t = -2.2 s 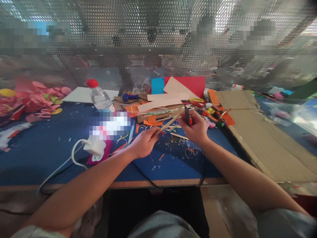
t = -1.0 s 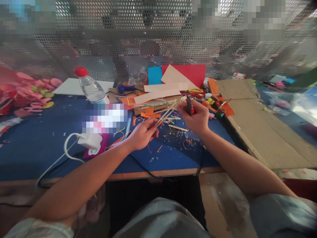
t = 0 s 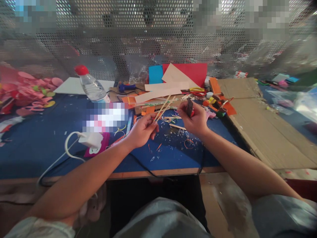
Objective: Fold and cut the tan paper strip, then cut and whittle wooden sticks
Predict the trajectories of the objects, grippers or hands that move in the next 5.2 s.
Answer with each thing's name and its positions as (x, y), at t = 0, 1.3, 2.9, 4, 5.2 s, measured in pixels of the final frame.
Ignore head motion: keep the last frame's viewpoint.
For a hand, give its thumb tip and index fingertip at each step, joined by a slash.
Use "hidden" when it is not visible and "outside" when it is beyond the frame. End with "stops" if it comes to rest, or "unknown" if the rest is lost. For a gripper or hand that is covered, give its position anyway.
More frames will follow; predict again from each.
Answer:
knife with red handle and dark blade: (190, 108) (226, 80) (182, 101) (198, 90) (173, 116)
bunch of thin wooden sticks: (163, 109) (149, 103) (143, 98) (110, 90) (144, 99)
single thin wooden stick: hidden (166, 99) (163, 101) (136, 114) (146, 113)
left hand: (159, 123)/(160, 120) (147, 110)/(151, 114) (147, 109)/(145, 117) (133, 103)/(132, 108) (151, 111)/(150, 116)
right hand: (178, 110)/(179, 112) (206, 85)/(207, 80) (179, 106)/(179, 106) (185, 99)/(184, 89) (170, 126)/(171, 130)

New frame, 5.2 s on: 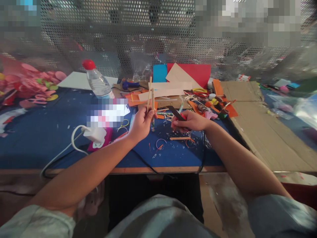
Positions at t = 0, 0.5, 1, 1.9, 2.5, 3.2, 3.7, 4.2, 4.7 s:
knife with red handle and dark blade: (177, 115) (177, 125) (196, 101) (219, 90) (209, 95) stops
bunch of thin wooden sticks: (150, 97) (155, 104) (173, 112) (183, 106) (178, 112) (184, 113) stops
single thin wooden stick: (154, 109) (157, 108) (166, 110) (151, 103) (163, 78) (166, 102) (167, 103) (165, 100) (165, 99)
left hand: (156, 108)/(154, 114) (158, 114)/(156, 118) (163, 121)/(163, 124) (153, 110)/(155, 112) (157, 96)/(157, 93) (155, 114)/(155, 114) (159, 110)/(157, 110) (158, 106)/(154, 100) (160, 106)/(158, 103)
right hand: (173, 124)/(174, 129) (179, 140)/(181, 147) (181, 109)/(179, 107) (206, 85)/(206, 94) (198, 93)/(195, 100) (200, 88)/(198, 98) (196, 91)/(195, 100) (201, 90)/(194, 100) (196, 91)/(194, 100)

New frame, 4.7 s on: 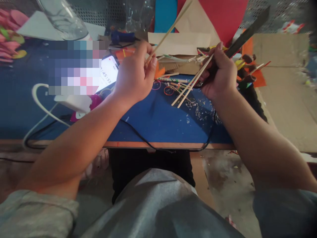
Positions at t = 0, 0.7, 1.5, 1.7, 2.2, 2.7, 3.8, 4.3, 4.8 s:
knife with red handle and dark blade: (240, 41) (225, 47) (215, 51) (218, 48) (204, 55) (204, 55) hidden hidden hidden
bunch of thin wooden sticks: (194, 81) (173, 87) (180, 71) (175, 80) (169, 89) (170, 84) (177, 87) (176, 87) (178, 84)
single thin wooden stick: (168, 32) (177, 58) (175, 60) (163, 50) (173, 66) (172, 72) hidden hidden hidden
left hand: (159, 61)/(156, 58) (173, 84)/(166, 81) (168, 76)/(165, 88) (160, 70)/(162, 80) (168, 80)/(165, 91) (169, 81)/(167, 91) (182, 96)/(176, 104) (181, 97)/(178, 104) (181, 96)/(179, 104)
right hand: (218, 36)/(211, 56) (198, 54)/(196, 66) (190, 59)/(193, 69) (192, 54)/(198, 66) (180, 68)/(186, 75) (180, 65)/(186, 74) unknown

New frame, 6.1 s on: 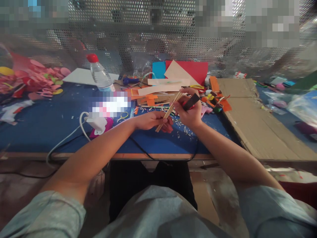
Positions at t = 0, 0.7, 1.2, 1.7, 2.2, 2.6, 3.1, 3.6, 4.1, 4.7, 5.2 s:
knife with red handle and dark blade: (191, 102) (174, 100) (173, 103) (172, 105) (181, 94) (174, 101) (174, 103) (175, 100) (177, 100) (174, 108) (171, 111)
bunch of thin wooden sticks: (168, 112) (138, 81) (157, 104) (160, 103) (152, 93) (148, 101) (148, 101) (153, 111) (156, 124) (159, 127) (161, 125)
left hand: (170, 121)/(171, 125) (145, 89)/(145, 97) (151, 111)/(153, 113) (153, 111)/(154, 113) (156, 99)/(160, 105) (153, 96)/(159, 107) (153, 96)/(159, 109) (161, 107)/(159, 112) (165, 124)/(158, 125) (163, 127)/(163, 126) (163, 126)/(163, 124)
right hand: (173, 103)/(177, 89) (173, 105)/(171, 104) unknown

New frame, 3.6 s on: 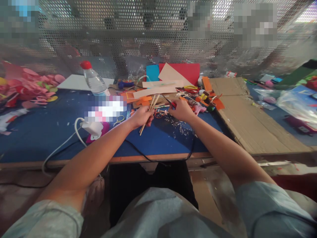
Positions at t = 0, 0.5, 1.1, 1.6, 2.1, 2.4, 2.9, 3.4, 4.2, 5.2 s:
knife with red handle and dark blade: (170, 102) (172, 102) (169, 109) (166, 112) (172, 116) stops
bunch of thin wooden sticks: (149, 113) (153, 125) (156, 129) (157, 126) stops
left hand: (156, 109)/(154, 114) (161, 126)/(155, 127) (160, 129)/(160, 128) stops
right hand: (171, 110)/(166, 106) (170, 108)/(165, 107) (168, 113)/(163, 112) (166, 116)/(163, 115) (174, 126)/(171, 125) stops

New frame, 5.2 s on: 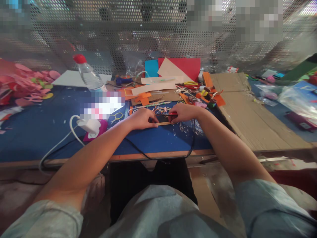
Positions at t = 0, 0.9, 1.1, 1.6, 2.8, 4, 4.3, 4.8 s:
bunch of thin wooden sticks: (158, 124) (158, 124) (158, 124) (158, 124) (149, 126) stops
left hand: (158, 126)/(158, 124) (158, 126)/(159, 124) (157, 126)/(158, 124) (157, 126)/(159, 124) (127, 130)/(126, 129) (130, 128)/(132, 127) stops
right hand: (172, 124)/(171, 123) (171, 122)/(173, 115) (170, 122)/(173, 115) (170, 123)/(170, 116) (172, 125)/(172, 121) (170, 126)/(168, 124) stops

